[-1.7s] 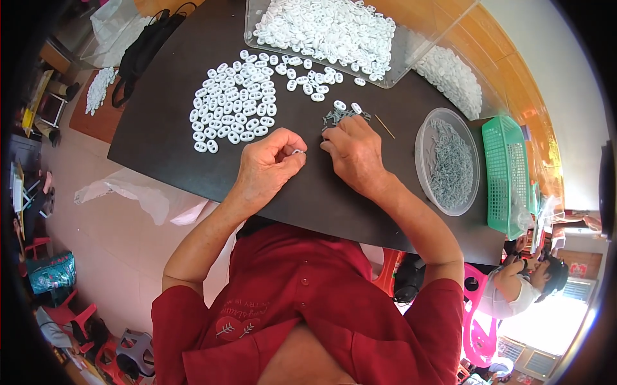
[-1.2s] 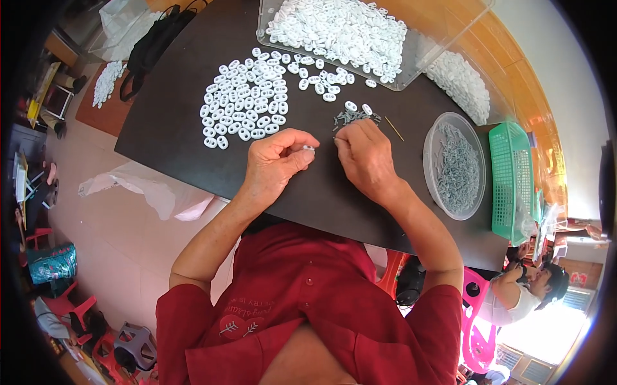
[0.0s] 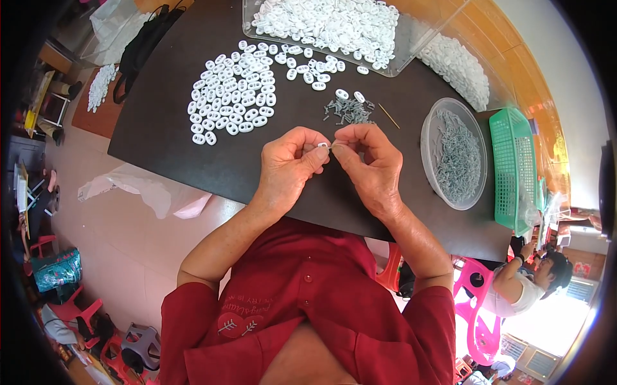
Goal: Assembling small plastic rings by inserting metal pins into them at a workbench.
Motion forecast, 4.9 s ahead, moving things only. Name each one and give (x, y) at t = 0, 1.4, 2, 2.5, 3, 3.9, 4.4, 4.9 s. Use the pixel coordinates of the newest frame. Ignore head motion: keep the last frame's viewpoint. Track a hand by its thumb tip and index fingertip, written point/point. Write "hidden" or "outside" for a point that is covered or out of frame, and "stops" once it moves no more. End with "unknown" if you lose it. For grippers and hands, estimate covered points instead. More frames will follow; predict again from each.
small white plastic insert: (322, 145) (329, 164) (323, 163) (324, 163) (325, 163) (326, 169) (334, 161) (339, 163)
small gray metal pin: (330, 147) (335, 164) (330, 161) (332, 161) (333, 162) (335, 168) (342, 160) (346, 162)
white oval two-hole plastic ring: (362, 70) (362, 70) (362, 70) (362, 70) (362, 70) (363, 81) (350, 130) (354, 158)
left hand: (327, 148)/(329, 147) (329, 169)/(334, 164) (322, 165)/(324, 157) unknown
right hand: (338, 149)/(341, 135) (343, 167)/(340, 164) (357, 91)/(363, 90) (374, 87)/(376, 84) (376, 85)/(373, 81) (365, 81)/(362, 71) (356, 129)/(355, 120) (360, 160)/(361, 148)

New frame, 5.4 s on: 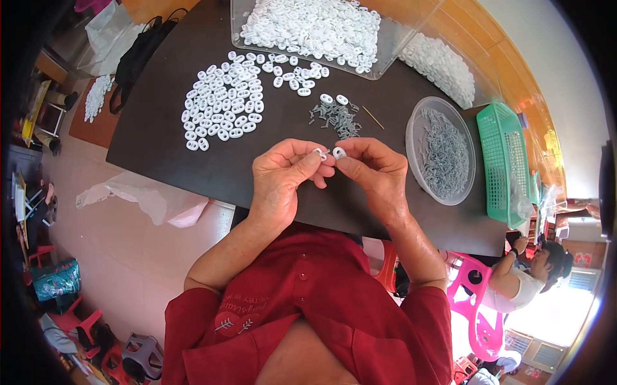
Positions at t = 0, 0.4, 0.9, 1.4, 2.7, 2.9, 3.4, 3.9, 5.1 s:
white oval two-hole plastic ring: (339, 153) (341, 151) (333, 151) (328, 156) (326, 153) (325, 154) (323, 155) stops
left hand: (315, 150)/(322, 150) (319, 158)/(323, 149) (321, 161)/(322, 153) (321, 163)/(322, 150) (317, 157)/(321, 144) (316, 157)/(320, 141) (316, 160)/(322, 139) (316, 162)/(321, 145) (318, 165)/(324, 146)
right hand: (343, 160)/(342, 146) (346, 156)/(341, 140) (341, 157)/(337, 142) (334, 164)/(331, 148) (332, 163)/(332, 141) (330, 164)/(331, 144) (327, 166)/(328, 143) (327, 167)/(332, 145) (326, 168)/(332, 152)

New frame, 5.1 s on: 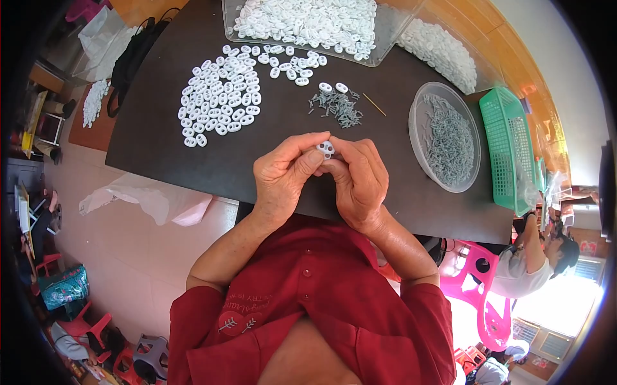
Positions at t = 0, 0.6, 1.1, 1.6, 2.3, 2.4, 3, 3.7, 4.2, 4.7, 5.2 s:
small white plastic insert: (327, 154) (323, 157) (319, 158) (320, 160) (317, 162) (317, 163) (315, 166) (314, 163) (328, 150) (467, 25) hidden
white oval two-hole plastic ring: (325, 148) (323, 155) (319, 154) (320, 156) (316, 158) (316, 159) (314, 163) (313, 161) (328, 149) (467, 25) hidden
left hand: (320, 154)/(325, 134) (317, 156)/(321, 143) (306, 153)/(317, 143) (310, 161)/(316, 143) (310, 165)/(314, 147) (310, 165)/(314, 148) (308, 167)/(311, 152) (305, 163)/(310, 152) (309, 160)/(308, 135) (295, 139)/(297, 124) (289, 127)/(292, 115)
right hand: (328, 157)/(334, 140) (323, 161)/(329, 142) (320, 160)/(324, 144) (322, 163)/(324, 146) (316, 167)/(324, 150) (316, 167)/(324, 150) (314, 168)/(322, 153) (313, 165)/(318, 151) (339, 152)/(341, 145) (464, 27)/(465, 22) (333, 71)/(328, 65)

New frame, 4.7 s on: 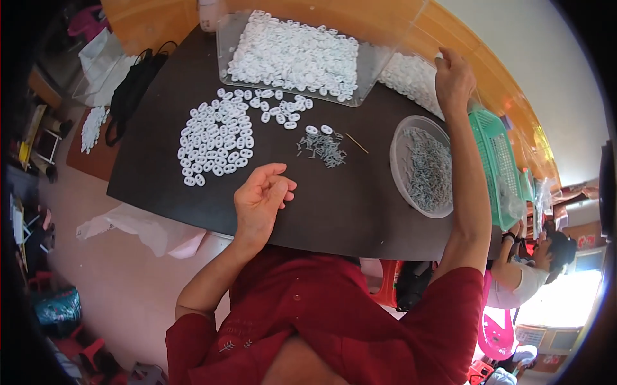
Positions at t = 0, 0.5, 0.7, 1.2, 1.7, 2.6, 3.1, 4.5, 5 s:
small white plastic insert: hidden hidden hidden hidden hidden (267, 166) (260, 168) (277, 179) (278, 180)
left hand: (283, 182)/(283, 167) (277, 170)/(279, 158) stops
right hand: (436, 58)/(437, 53) (315, 114)/(310, 108) (300, 112)/(296, 106) (289, 111)/(289, 110) (282, 119)/(284, 118) (273, 163)/(275, 162) (323, 148)/(319, 145) (293, 180)/(291, 166) (290, 183)/(289, 172)

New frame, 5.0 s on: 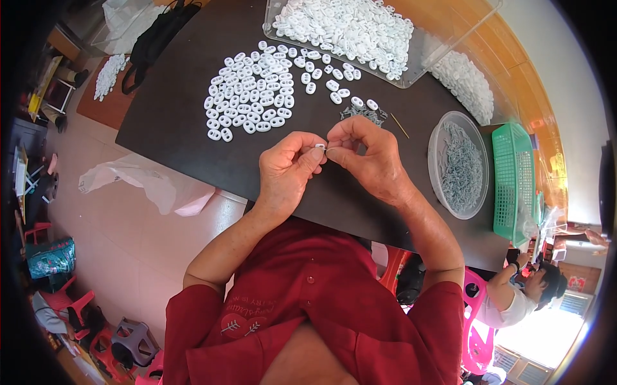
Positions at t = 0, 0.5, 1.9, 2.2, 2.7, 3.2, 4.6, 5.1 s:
small white plastic insert: (320, 147) (324, 144) (321, 148) (319, 145) (321, 140) (326, 146) (326, 150) (332, 153)
white oval two-hole plastic ring: (372, 104) (372, 104) (370, 101) (357, 111) (338, 139) (343, 136) (330, 144) (335, 146)
right hand: (333, 153)/(334, 141) (335, 144)/(338, 133) (372, 100)/(375, 96) (363, 116)/(368, 109) (345, 147)/(344, 135) (350, 140)/(346, 128) (339, 148)/(336, 139) (335, 161)/(338, 141)

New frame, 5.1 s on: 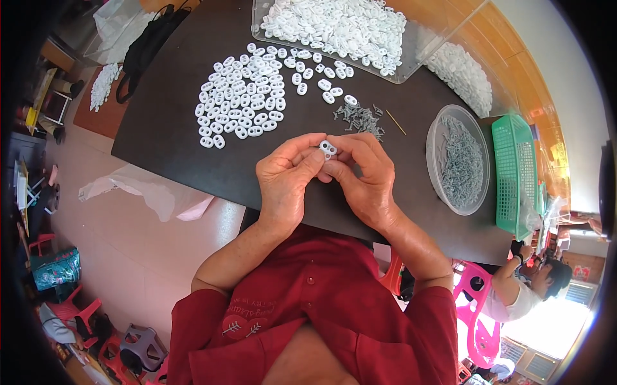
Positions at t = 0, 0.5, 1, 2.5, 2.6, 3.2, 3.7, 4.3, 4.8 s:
small white plastic insert: (326, 154) (330, 156) (328, 158) (325, 166) (325, 168) (324, 175) (327, 178) (330, 168) (496, 50)
white oval two-hole plastic ring: (328, 147) (330, 149) (329, 151) (325, 162) (324, 164) (323, 168) (326, 173) (331, 166) (496, 50)
left hand: (319, 152)/(323, 137) (322, 153)/(324, 135) (321, 158)/(325, 139) (316, 166)/(322, 151) (315, 166)/(320, 153) (315, 170)/(320, 152) (317, 175)/(323, 162) (320, 171)/(323, 150) (320, 146)/(325, 135)
right hand: (330, 162)/(331, 142) (334, 162)/(335, 144) (333, 163)/(334, 144) (326, 169)/(331, 152) (325, 170)/(331, 154) (320, 180)/(330, 160) (322, 178)/(334, 164) (341, 169)/(344, 163) (497, 49)/(502, 47)

